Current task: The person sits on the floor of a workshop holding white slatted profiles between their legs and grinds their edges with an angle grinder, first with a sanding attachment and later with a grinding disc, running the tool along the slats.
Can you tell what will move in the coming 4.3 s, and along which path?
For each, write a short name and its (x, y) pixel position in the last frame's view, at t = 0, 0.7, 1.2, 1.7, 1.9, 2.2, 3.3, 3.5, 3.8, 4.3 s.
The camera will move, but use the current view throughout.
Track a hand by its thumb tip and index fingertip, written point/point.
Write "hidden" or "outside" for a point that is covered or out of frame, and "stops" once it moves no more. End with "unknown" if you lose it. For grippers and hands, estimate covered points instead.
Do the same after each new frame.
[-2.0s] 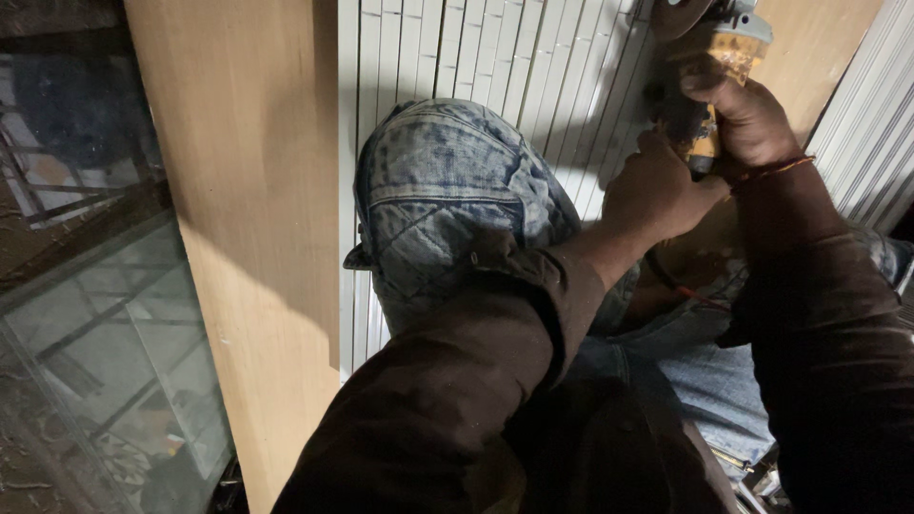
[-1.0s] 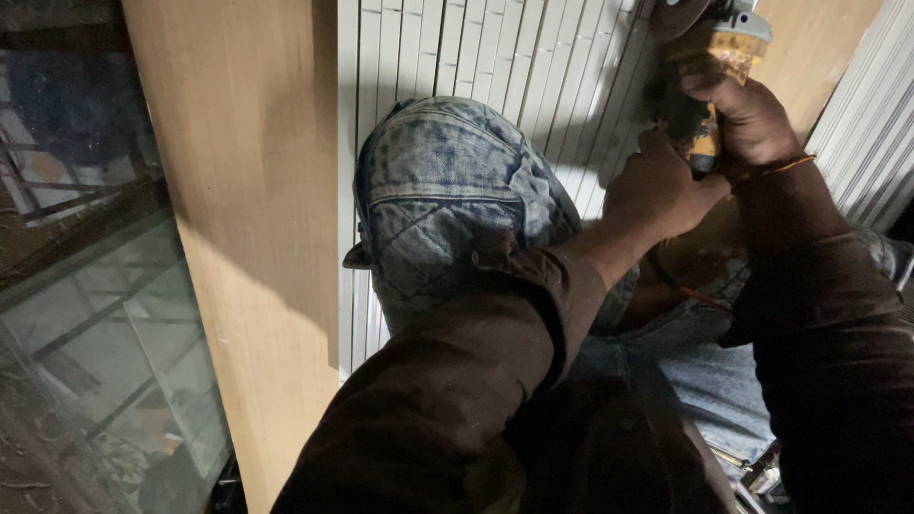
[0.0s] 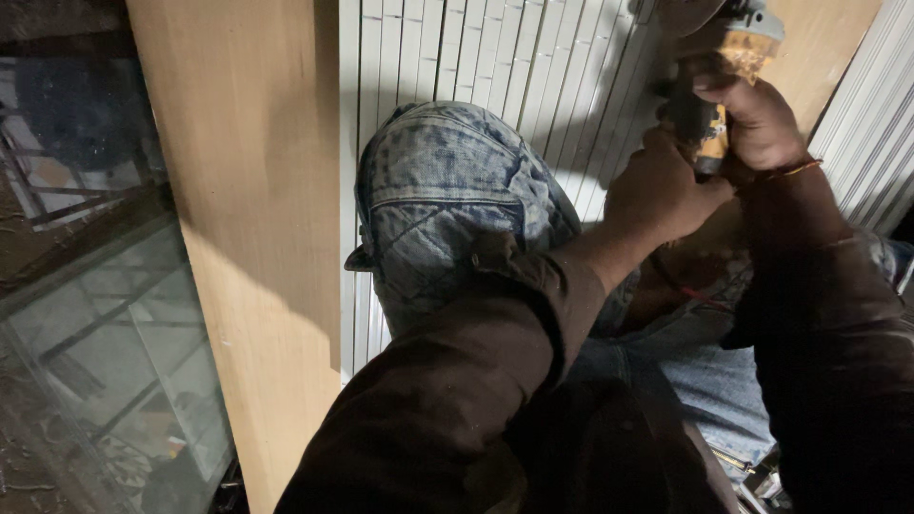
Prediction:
yellow angle grinder: (713, 74) (682, 67) (679, 67) (683, 65) (685, 64) (686, 61) (692, 55) (691, 54) (690, 56) (685, 63)
left hand: (729, 189)/(656, 141) (711, 173)/(625, 137) (710, 169)/(626, 138) (714, 169)/(632, 141) (714, 170)/(628, 139) (718, 168)/(630, 135) (728, 159)/(629, 124) (730, 157)/(633, 124) (726, 164)/(632, 129) (719, 168)/(629, 131)
right hand: (712, 85)/(687, 75) (677, 82)/(656, 73) (673, 83)/(653, 63) (678, 81)/(659, 70) (678, 82)/(659, 72) (679, 78)/(656, 61) (686, 68)/(661, 52) (682, 68)/(657, 50) (681, 69)/(657, 57) (679, 73)/(651, 59)

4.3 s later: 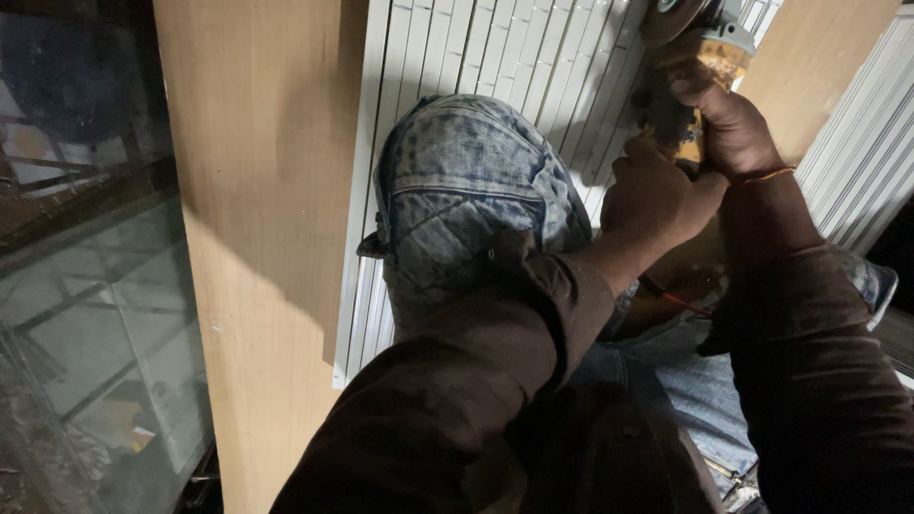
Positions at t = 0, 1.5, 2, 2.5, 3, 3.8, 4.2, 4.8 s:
yellow angle grinder: (694, 81) (708, 88) (709, 86) (711, 86) (710, 84) stops
left hand: (720, 185)/(634, 144) (729, 192)/(645, 155) (731, 190)/(642, 149) (734, 188)/(642, 150) (734, 186)/(645, 150) (736, 186)/(645, 146) stops
right hand: (689, 91)/(661, 75) (701, 105)/(690, 94) (703, 104)/(687, 96) (701, 97)/(683, 80) (695, 94)/(675, 74) (699, 97)/(682, 88) (701, 96)/(680, 74) (709, 91)/(686, 82)

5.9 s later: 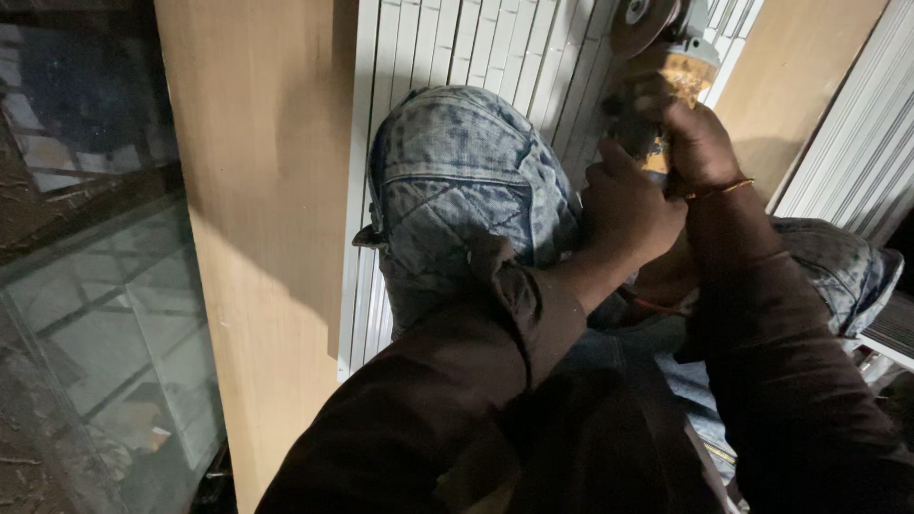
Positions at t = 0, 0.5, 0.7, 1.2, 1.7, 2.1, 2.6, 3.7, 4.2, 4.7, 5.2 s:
yellow angle grinder: (661, 90) (664, 86) (667, 87) (670, 85) (672, 81) (673, 79) (674, 77) (672, 78) (672, 78) (691, 79) (683, 89)
left hand: (679, 200)/(600, 137) (682, 195)/(602, 136) (683, 194)/(604, 137) (690, 196)/(609, 138) (696, 193)/(613, 132) (698, 189)/(614, 137) (703, 190)/(618, 135) (702, 189)/(617, 136) (703, 189)/(614, 132) (710, 196)/(637, 136) (703, 201)/(632, 144)
right hand: (662, 105)/(634, 92) (656, 105)/(638, 84) (660, 104)/(642, 89) (663, 103)/(645, 88) (667, 97)/(651, 83) (665, 99)/(645, 81) (671, 94)/(646, 79) (665, 93)/(650, 83) (666, 95)/(649, 80) (686, 95)/(665, 70) (678, 107)/(660, 87)

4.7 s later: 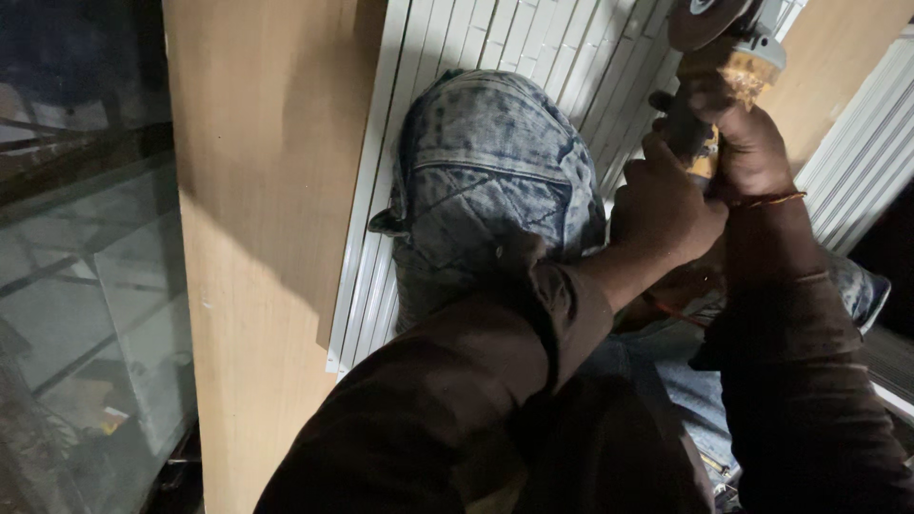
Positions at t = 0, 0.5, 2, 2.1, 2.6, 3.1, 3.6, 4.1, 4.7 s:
yellow angle grinder: (713, 90) (702, 100) (702, 95) (701, 95) (702, 95) (702, 94) (701, 94) (703, 93) (686, 124)
left hand: (718, 208)/(651, 142) (709, 212)/(643, 150) (714, 208)/(637, 143) (715, 209)/(638, 145) (714, 207)/(638, 145) (715, 209)/(637, 146) (715, 208)/(638, 145) (718, 206)/(639, 144) (700, 233)/(636, 158)
right hand: (708, 105)/(687, 78) (697, 116)/(679, 95) (694, 110)/(676, 94) (693, 109)/(678, 92) (692, 112)/(674, 92) (693, 109)/(676, 90) (694, 109)/(679, 93) (695, 110)/(672, 97) (683, 132)/(658, 109)

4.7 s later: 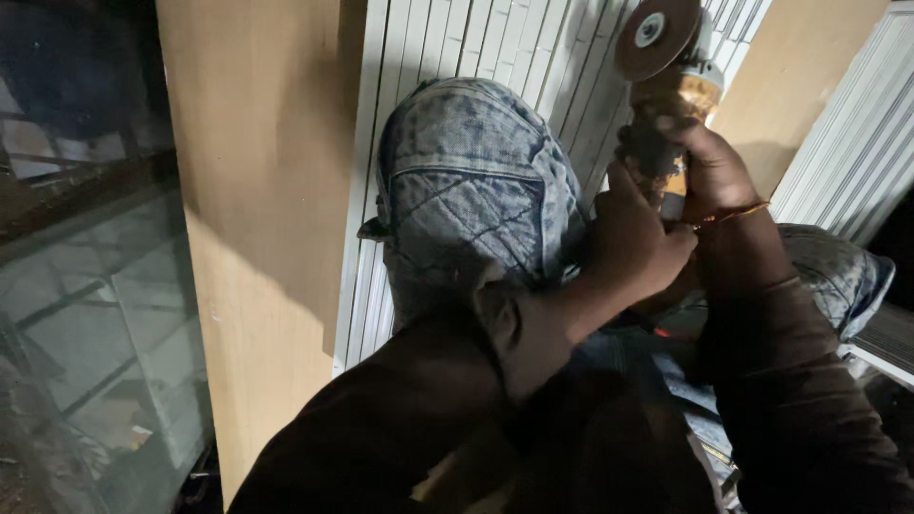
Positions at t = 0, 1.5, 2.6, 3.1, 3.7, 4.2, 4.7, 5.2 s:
yellow angle grinder: (670, 117) (665, 92) (667, 89) stops
left hand: (692, 224)/(623, 154) (692, 206)/(619, 139) (700, 201)/(625, 132) (697, 200)/(622, 134) (699, 199)/(624, 129) (698, 195)/(624, 124) (700, 197)/(625, 125) (697, 202)/(623, 136)
right hand: (666, 125)/(642, 105) (661, 100)/(636, 85) (664, 93)/(637, 79) (666, 91)/(640, 84) (664, 87)/(636, 84) (663, 85)/(635, 73) (665, 88)/(643, 83) (664, 88)/(640, 79)

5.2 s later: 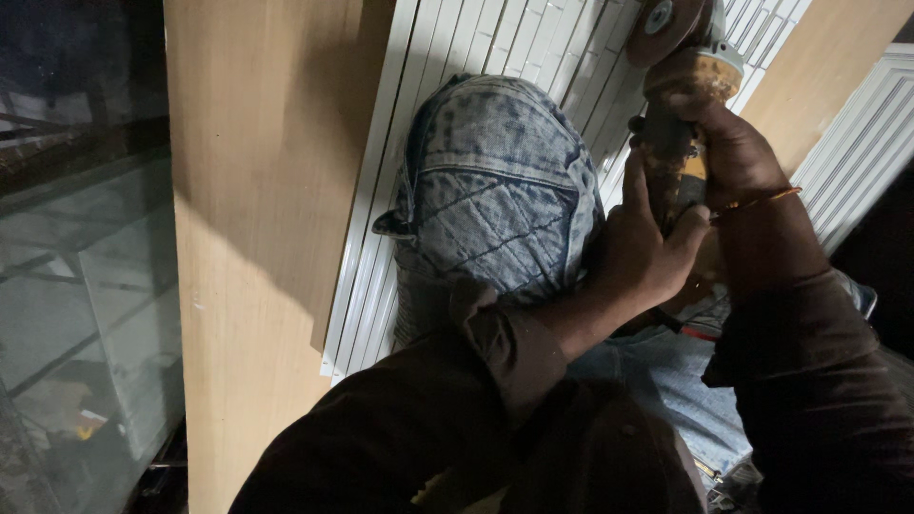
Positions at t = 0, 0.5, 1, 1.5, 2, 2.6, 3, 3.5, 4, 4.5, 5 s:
yellow angle grinder: (684, 101) (683, 103) (684, 99) (699, 110) (693, 113) (694, 110) (693, 108) (692, 106) (692, 107) (695, 102) (702, 118)
left hand: (703, 219)/(634, 148) (703, 219)/(632, 146) (703, 216)/(638, 142) (715, 226)/(649, 148) (709, 228)/(642, 153) (710, 227)/(640, 150) (710, 223)/(643, 148) (708, 222)/(647, 148) (709, 221)/(643, 146) (716, 217)/(645, 144) (715, 238)/(646, 153)
right hand: (682, 104)/(657, 92) (678, 105)/(648, 94) (681, 99)/(650, 91) (699, 116)/(678, 104) (691, 119)/(669, 99) (691, 117)/(667, 97) (689, 114)/(664, 96) (689, 116)/(665, 99) (689, 112)/(665, 95) (695, 105)/(673, 101) (704, 134)/(681, 111)

